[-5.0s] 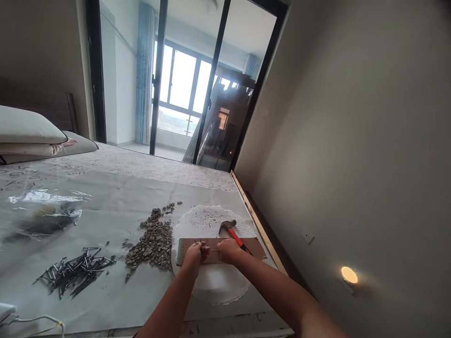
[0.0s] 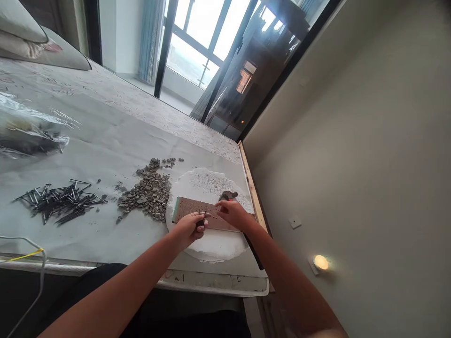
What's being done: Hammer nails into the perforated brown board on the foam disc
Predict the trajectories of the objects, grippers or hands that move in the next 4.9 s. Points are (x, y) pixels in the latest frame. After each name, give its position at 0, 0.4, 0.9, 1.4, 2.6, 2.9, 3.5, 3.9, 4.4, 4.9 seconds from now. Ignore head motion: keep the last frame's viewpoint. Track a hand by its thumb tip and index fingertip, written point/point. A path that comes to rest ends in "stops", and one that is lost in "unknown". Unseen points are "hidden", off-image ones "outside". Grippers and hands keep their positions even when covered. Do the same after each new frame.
left hand: (206, 216)/(209, 216) (205, 206)/(205, 202) (203, 211)/(201, 207) (203, 224)/(204, 216) (209, 213)/(210, 213) (204, 211)/(206, 209) (204, 211)/(206, 209) (205, 211)/(206, 210) (206, 213)/(207, 213) unknown
right hand: (217, 214)/(215, 212) (218, 218)/(218, 223) (217, 221)/(217, 223) (218, 221)/(217, 224) (217, 215)/(213, 218) (219, 207)/(216, 209) (220, 218)/(217, 220) (216, 215)/(217, 216) (210, 217)/(211, 221) (216, 219)/(215, 223)

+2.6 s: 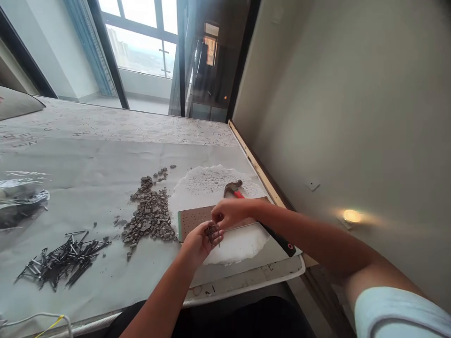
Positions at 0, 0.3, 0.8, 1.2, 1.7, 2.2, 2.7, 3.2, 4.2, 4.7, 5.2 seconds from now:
handful of dark nails: (211, 232) (204, 229) (204, 228) (206, 228) (208, 234) (203, 232) (198, 231) stops
right hand: (221, 225)/(219, 228) (223, 211)/(221, 213) (228, 219)/(227, 222) (224, 217)/(226, 217) (214, 230)/(217, 233) (225, 222)/(226, 226) (224, 219)/(225, 222) (216, 210)/(215, 213) (221, 224)/(220, 228) (220, 220)/(222, 222) (211, 213)/(211, 216)

